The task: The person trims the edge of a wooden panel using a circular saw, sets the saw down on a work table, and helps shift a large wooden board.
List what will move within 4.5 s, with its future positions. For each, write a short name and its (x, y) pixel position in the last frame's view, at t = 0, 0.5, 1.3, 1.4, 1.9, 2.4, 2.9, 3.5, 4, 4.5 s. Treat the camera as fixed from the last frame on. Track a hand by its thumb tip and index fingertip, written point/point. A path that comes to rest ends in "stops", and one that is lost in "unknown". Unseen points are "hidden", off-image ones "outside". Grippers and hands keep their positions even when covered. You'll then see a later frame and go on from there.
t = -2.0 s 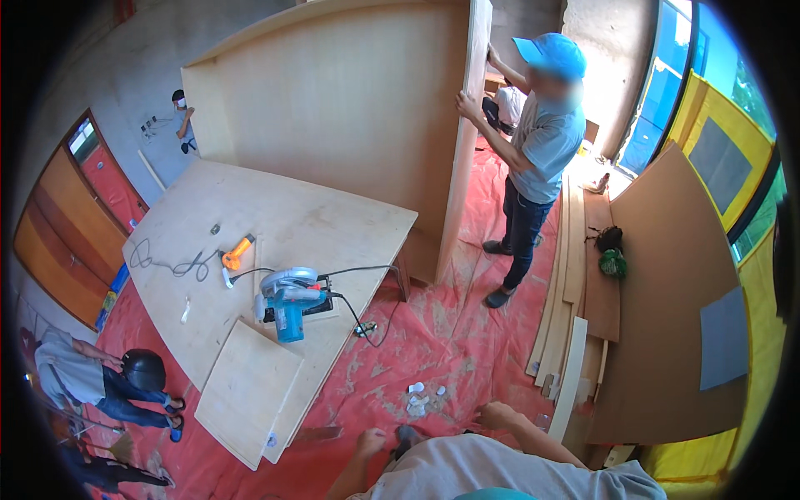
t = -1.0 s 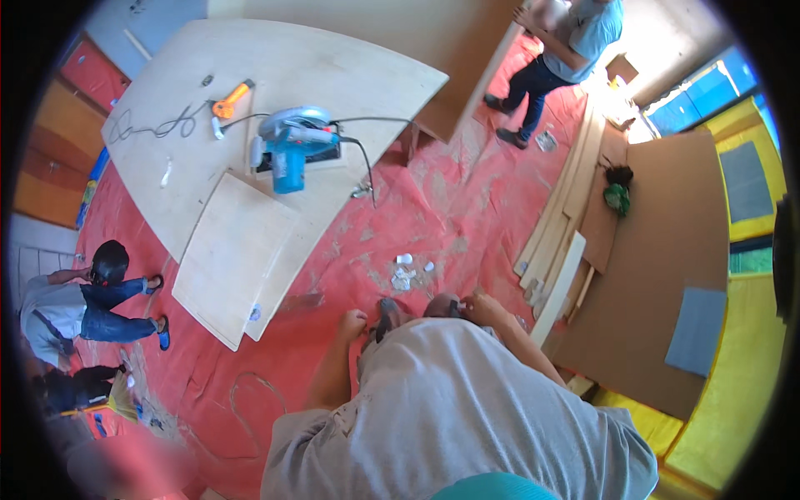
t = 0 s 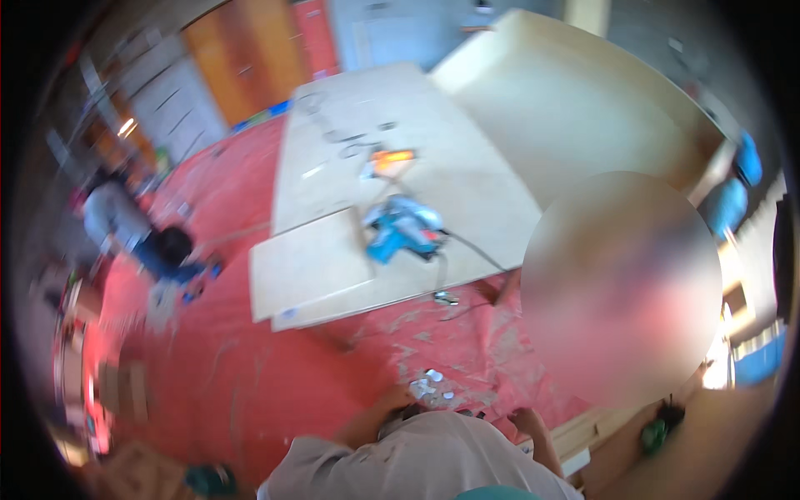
left hand: (413, 402)/(412, 400) (411, 398)/(411, 397) (458, 381)/(456, 380) (460, 381)/(458, 379) (532, 324)/(530, 326) (459, 385)/(457, 388) (472, 385)/(468, 385) (408, 376)/(411, 376) (429, 373)/(428, 371) (393, 371)/(396, 374)
right hand: (506, 416)/(509, 412) (509, 422)/(512, 419) (549, 421)/(550, 422) (550, 417)/(551, 417) (589, 399)/(587, 401) (587, 348)/(585, 349) (553, 278)/(550, 280) (398, 240)/(405, 230) (401, 242)/(409, 230) (383, 250)/(397, 241)

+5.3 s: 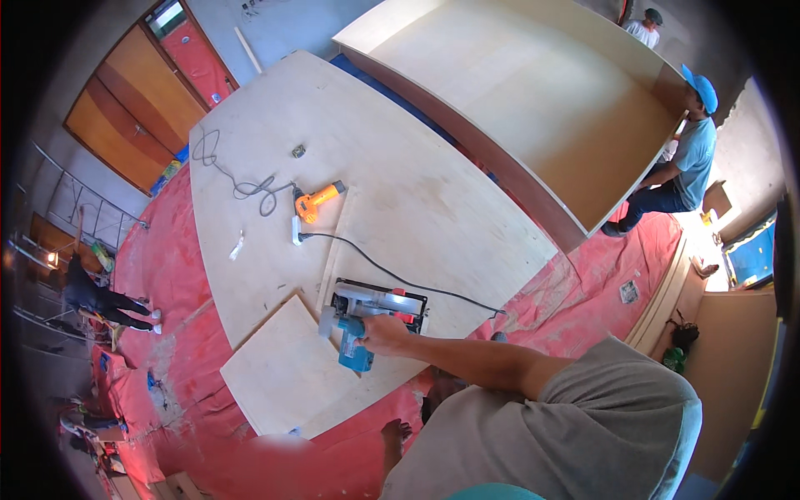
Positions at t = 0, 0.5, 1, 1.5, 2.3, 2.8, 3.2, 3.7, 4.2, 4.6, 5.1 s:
teal circular saw: (369, 319) (381, 327) (382, 339) (397, 339) (417, 339) (416, 339) (415, 340) (415, 335) (407, 334) (394, 336) (392, 336)
left hand: (399, 419)/(401, 418) (405, 423)/(406, 423) (403, 417)/(403, 415) (404, 422)/(403, 423) (393, 409)/(396, 408) (399, 411)/(398, 407) (396, 404)/(396, 401) (371, 386)/(377, 386) (369, 354)/(365, 348) (355, 349)/(341, 341) (352, 339)/(343, 345)
right hand: (356, 343)/(370, 333) (375, 347)/(391, 338) (375, 358)/(390, 348) (385, 359)/(395, 348) (404, 360)/(410, 343) unknown

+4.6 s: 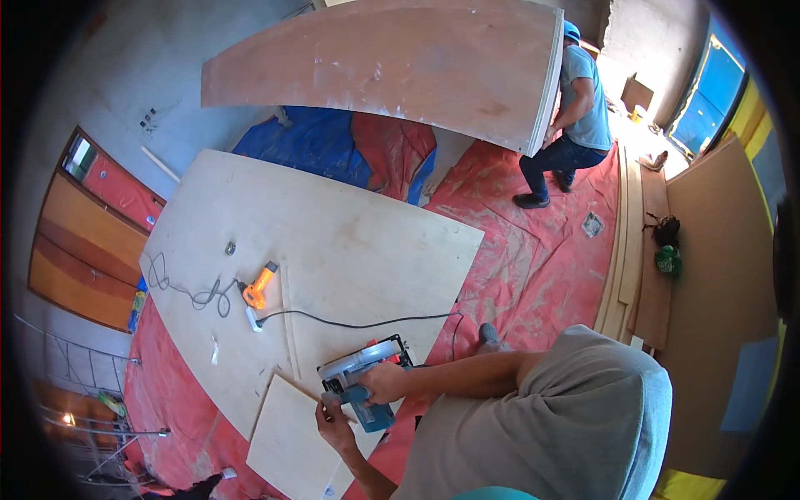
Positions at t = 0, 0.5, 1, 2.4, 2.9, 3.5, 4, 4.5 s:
teal circular saw: (362, 379) (363, 379) (361, 381) (360, 382) (358, 383) (360, 383) (374, 405) (366, 390)
left hand: (335, 403)/(323, 400) (331, 395)/(329, 403) (333, 393)/(331, 397) (333, 396)/(333, 401) (330, 398)/(331, 402) (334, 395)/(336, 400) (354, 432)/(354, 435) (341, 410)/(342, 415)
right hand: (369, 405)/(366, 389) (369, 411)/(361, 398) (371, 417)/(367, 400) (385, 412)/(370, 399) (383, 412)/(370, 399) (387, 407)/(374, 394) (414, 435)/(399, 430) (394, 419)/(381, 408)

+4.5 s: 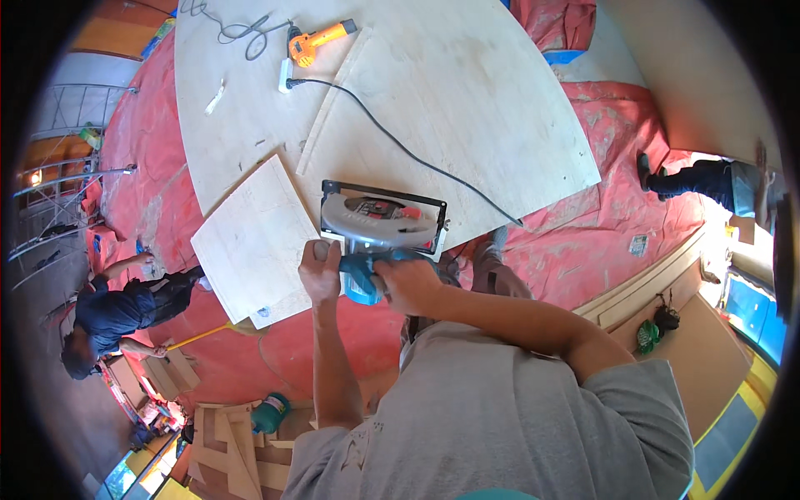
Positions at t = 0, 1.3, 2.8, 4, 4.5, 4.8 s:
teal circular saw: (378, 237) (371, 223) (379, 221) (369, 238) stops
large plywood tabletop board: (372, 69) (372, 69) (372, 69) (327, 41) (325, 38) (342, 42)
left hand: (333, 244)/(330, 249) (333, 225)/(323, 229) (340, 217)/(331, 215) (279, 300)/(298, 284) (267, 317)/(285, 301) (266, 311)/(283, 298)
right hand: (387, 292)/(381, 270) (376, 279)/(372, 253) (382, 279)/(379, 244) (578, 187)/(559, 187) (571, 192)/(560, 203) (564, 198)/(550, 210)

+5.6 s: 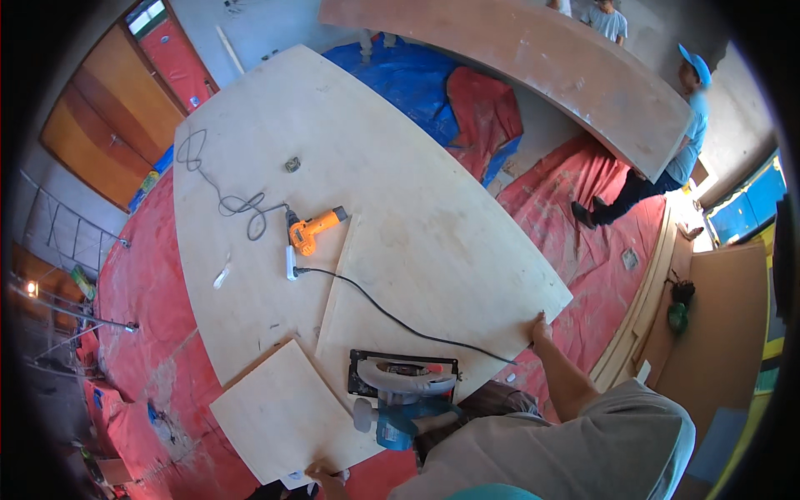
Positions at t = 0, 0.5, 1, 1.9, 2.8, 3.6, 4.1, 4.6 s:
teal circular saw: (401, 394) (401, 394) (401, 394) (401, 394) (401, 394) (399, 384) (488, 405) (629, 311)
left hand: (302, 459)/(317, 448) (305, 469)/(321, 459) (407, 475)/(403, 475) (412, 465)/(413, 458) (414, 476)/(411, 474) (421, 468)/(417, 466) (425, 482)/(428, 483) (495, 406)/(492, 406)
right hand: (543, 311)/(534, 325) (545, 303)/(534, 314) (543, 299)/(531, 315) (540, 413)/(542, 418) (462, 410)/(470, 402) (404, 404)/(415, 386) (505, 408)/(508, 397) (643, 327)/(642, 317)

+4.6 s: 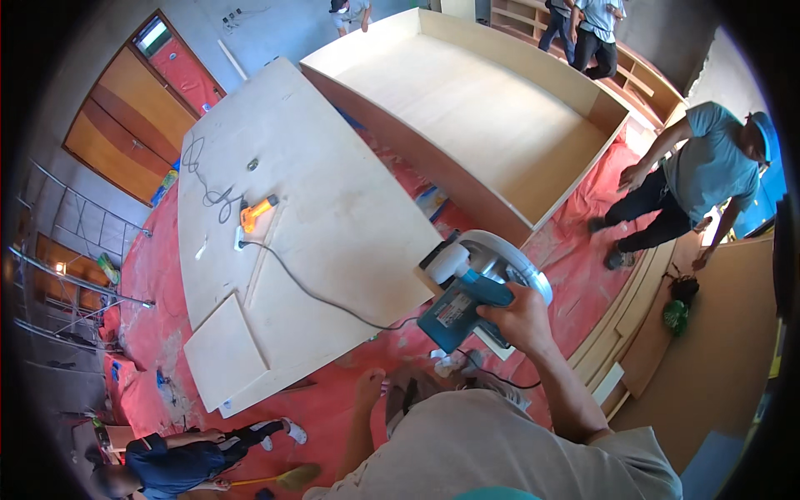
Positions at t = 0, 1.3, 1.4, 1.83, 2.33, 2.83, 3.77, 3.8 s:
teal circular saw: (480, 290) (519, 130) (522, 112) (543, 101) (501, 114) (345, 65) (259, 115) (258, 115)
black saw power cord: (344, 309) (375, 226) (373, 205) (373, 205) (362, 208) (326, 198) (303, 181) (303, 181)
left hand: (381, 371)/(383, 373) (282, 205)/(300, 199) (281, 193)/(300, 189) (293, 202)/(302, 201) (294, 212)/(297, 210) (295, 247)/(291, 243) (341, 156)/(346, 163) (332, 150)/(340, 156)
right hand: (485, 311)/(493, 299) (530, 117)/(534, 121) (533, 101)/(537, 104) (551, 92)/(555, 95) (507, 104)/(509, 103) (355, 62)/(349, 56) (262, 105)/(256, 108) (260, 104)/(255, 106)

